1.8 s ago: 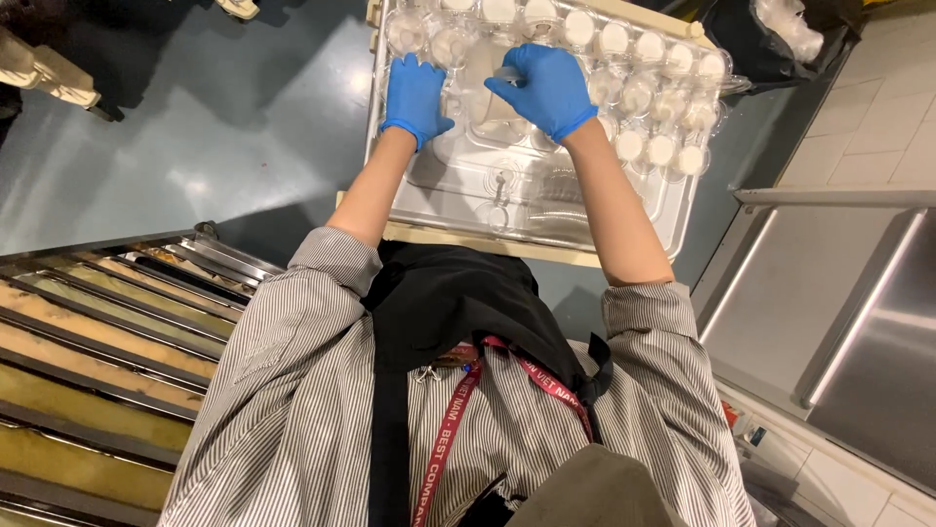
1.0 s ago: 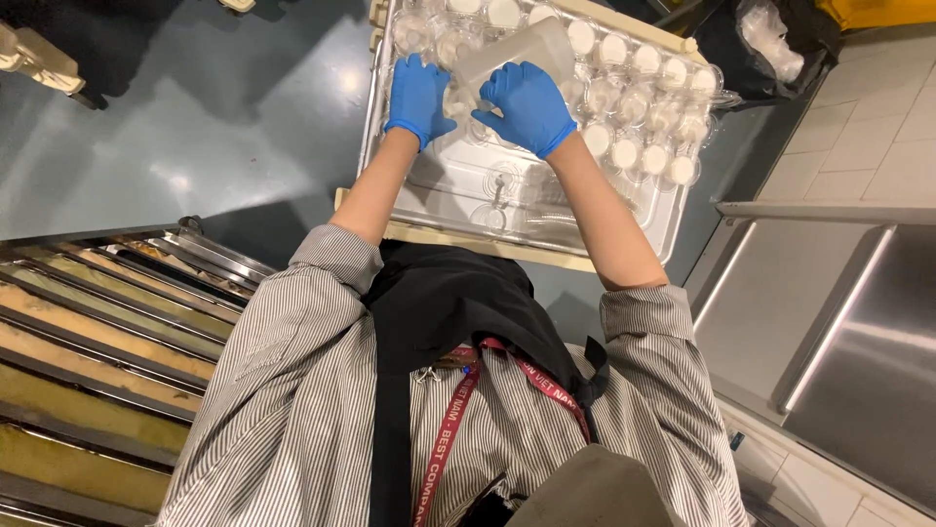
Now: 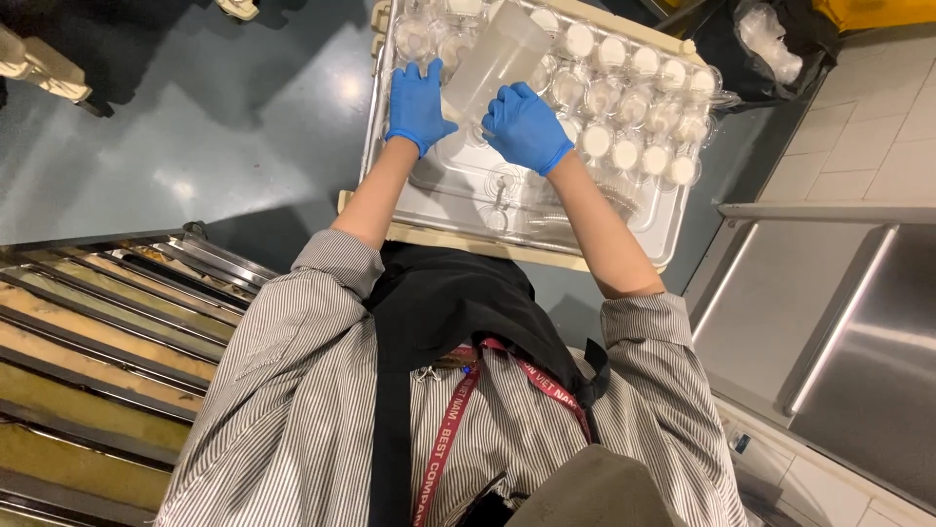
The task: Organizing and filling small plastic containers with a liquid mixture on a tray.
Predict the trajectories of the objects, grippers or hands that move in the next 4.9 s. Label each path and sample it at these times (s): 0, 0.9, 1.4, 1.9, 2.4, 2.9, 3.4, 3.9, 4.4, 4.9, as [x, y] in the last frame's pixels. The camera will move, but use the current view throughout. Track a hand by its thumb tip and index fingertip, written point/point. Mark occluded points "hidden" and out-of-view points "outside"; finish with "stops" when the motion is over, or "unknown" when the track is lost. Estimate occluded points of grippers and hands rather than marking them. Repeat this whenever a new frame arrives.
translucent plastic measuring jug: [494, 63] [498, 65] [508, 76] [534, 84] [627, 126] [718, 385] outside outside outside outside
left hand: [456, 127]/[437, 60] [455, 129]/[438, 66] [457, 129]/[437, 70] [423, 78]/[409, 36] [529, 185]/[529, 178] [682, 439]/[687, 413] outside outside outside outside
right hand: [485, 132]/[501, 130] [486, 133]/[498, 126] [492, 135]/[503, 124] [572, 85]/[575, 90] [658, 199]/[641, 188] [657, 405]/[667, 408] outside outside outside outside

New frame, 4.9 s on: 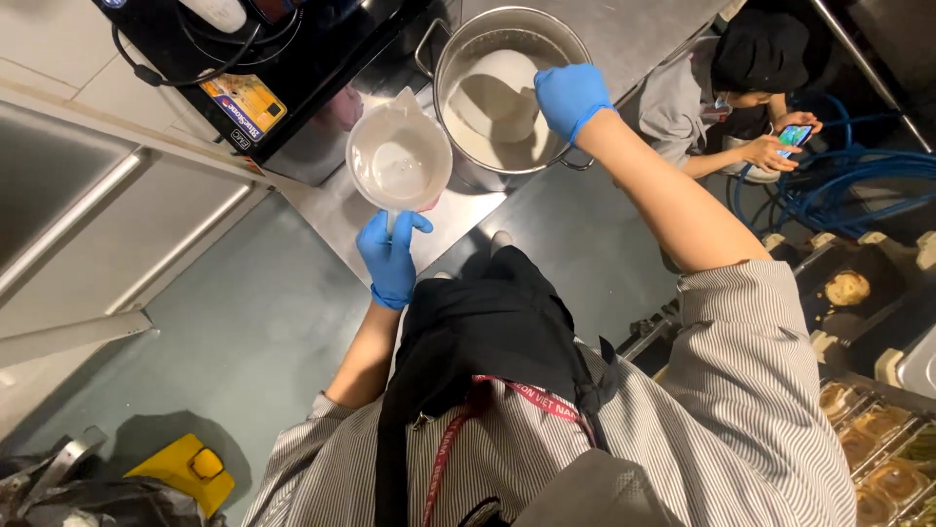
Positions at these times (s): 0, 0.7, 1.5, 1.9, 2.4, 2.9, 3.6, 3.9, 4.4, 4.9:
translucent plastic measuring jug: [398, 157] [400, 140] [414, 116] [425, 100] [448, 89] [453, 91] [500, 75] [507, 73] [510, 71] [521, 75]
large white plastic ladle: [497, 100] [486, 126] [522, 83] [561, 37] [588, 11] [579, 21] outside stops
left hand: [406, 217]/[423, 227] [414, 196]/[420, 218] [432, 170]/[423, 194] [459, 138]/[446, 160] [484, 129]/[465, 152] [488, 131]/[468, 155] [528, 114]/[508, 134] [529, 111]/[516, 126] [528, 115]/[522, 128] [523, 121]/[520, 135]
right hand: [549, 100]/[550, 99] [535, 130]/[540, 119] [584, 120]/[591, 113] [638, 96]/[638, 95] [675, 71]/[677, 65] [675, 79]/[676, 68] [701, 55]/[717, 32] [702, 57]/[724, 21] [710, 48]/[733, 1] [695, 57]/[717, 9]

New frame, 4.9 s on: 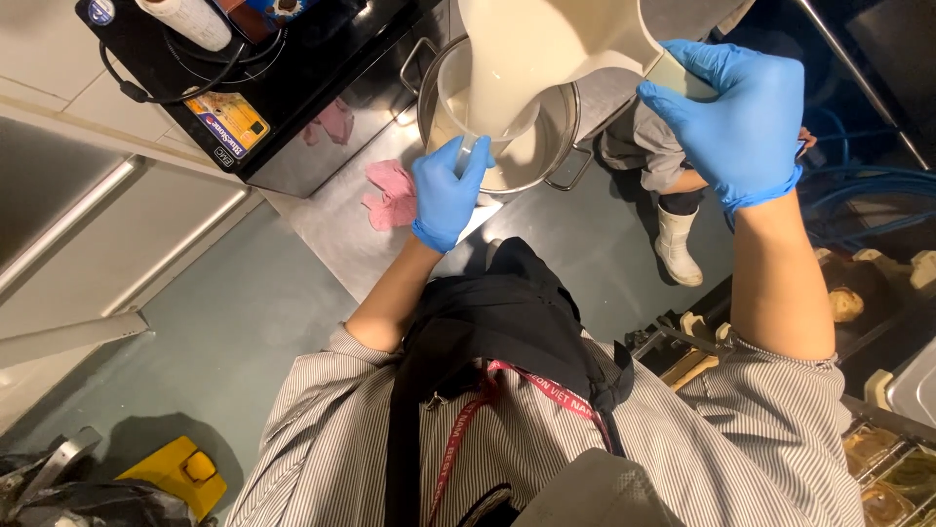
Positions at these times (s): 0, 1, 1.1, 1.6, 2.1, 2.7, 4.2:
translucent plastic measuring jug: [484, 100] [482, 107] [481, 108] [455, 112] [409, 118] [353, 156] [238, 259]
large white plastic ladle: [553, 26] [515, 34] [511, 33] [573, 27] [506, 115] [471, 125] [463, 130]
pink cloth: [389, 195] [389, 195] [389, 195] [389, 195] [389, 195] [389, 195] [305, 252]
left hand: [485, 144]/[485, 157] [467, 147]/[471, 170] [465, 148]/[469, 172] [433, 156]/[434, 187] [377, 171]/[373, 201] [331, 212]/[328, 230] [193, 318]/[184, 329]
right hand: [645, 91]/[666, 46] [626, 112]/[635, 70] [624, 112]/[633, 69] [647, 92]/[655, 63] [545, 132]/[555, 122] [494, 147]/[490, 137] [311, 252]/[302, 238]

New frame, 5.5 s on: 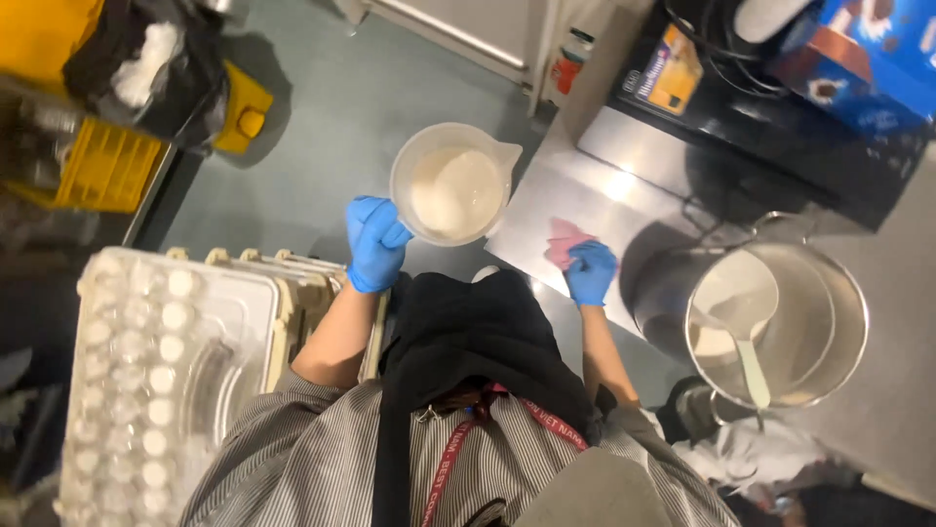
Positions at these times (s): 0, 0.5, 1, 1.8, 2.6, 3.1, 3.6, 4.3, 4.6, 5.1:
translucent plastic measuring jug: [453, 184] [277, 317] outside outside outside outside outside stops
pink cloth: [570, 244] [592, 240] stops
left hand: [392, 214]/[377, 241] [275, 376]/[298, 389] outside outside outside outside stops
right hand: [578, 259]/[570, 249] [452, 252]/[439, 230] [239, 463]/[221, 465] outside outside outside outside outside stops

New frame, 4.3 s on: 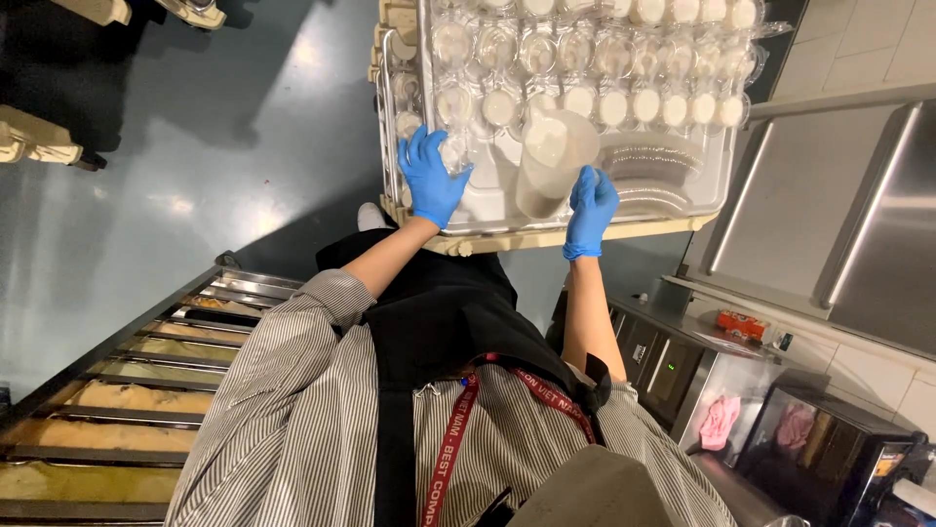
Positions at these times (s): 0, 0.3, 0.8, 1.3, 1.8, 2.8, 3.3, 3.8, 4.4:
translucent plastic measuring jug: [554, 160] [554, 159] [555, 160] [558, 160] [555, 152] [538, 192] [534, 193] stops
right hand: [586, 168]/[575, 182] [585, 167]/[576, 179] [587, 165]/[577, 178] [588, 166]/[578, 173] [589, 167]/[580, 178] [579, 209]/[585, 231] [569, 207]/[574, 228] [567, 208]/[569, 228] [565, 208]/[566, 225]

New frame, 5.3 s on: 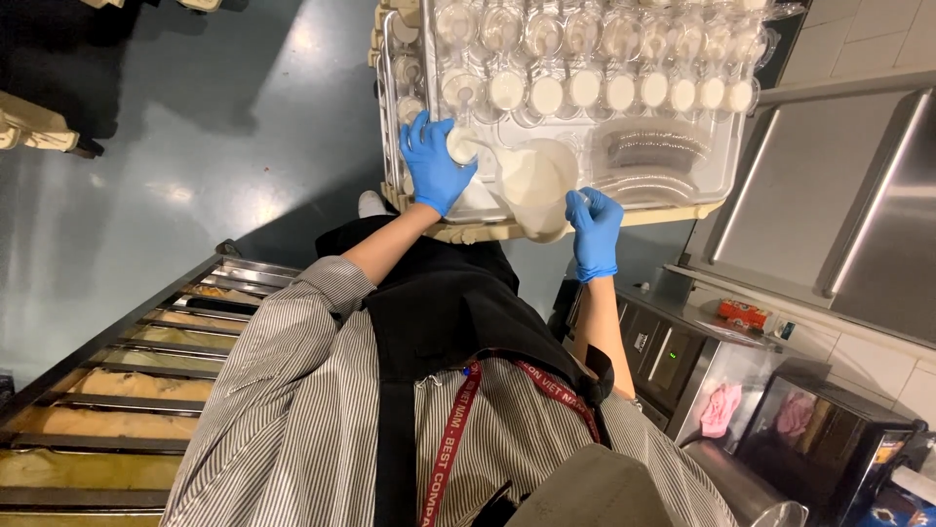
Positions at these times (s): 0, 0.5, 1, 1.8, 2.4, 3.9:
translucent plastic measuring jug: [537, 186] [538, 183] [578, 173] [816, 387] [780, 400] [823, 425]
left hand: [474, 155]/[450, 121] [476, 156]/[451, 121] [486, 179]/[459, 133] [680, 186]/[686, 174] [653, 192]/[660, 192] [540, 172]/[525, 148]
right hand: [571, 194]/[570, 212] [571, 195]/[574, 215] [600, 202]/[599, 221] [769, 412]/[762, 402] [750, 418]/[748, 421] [726, 233]/[738, 225]

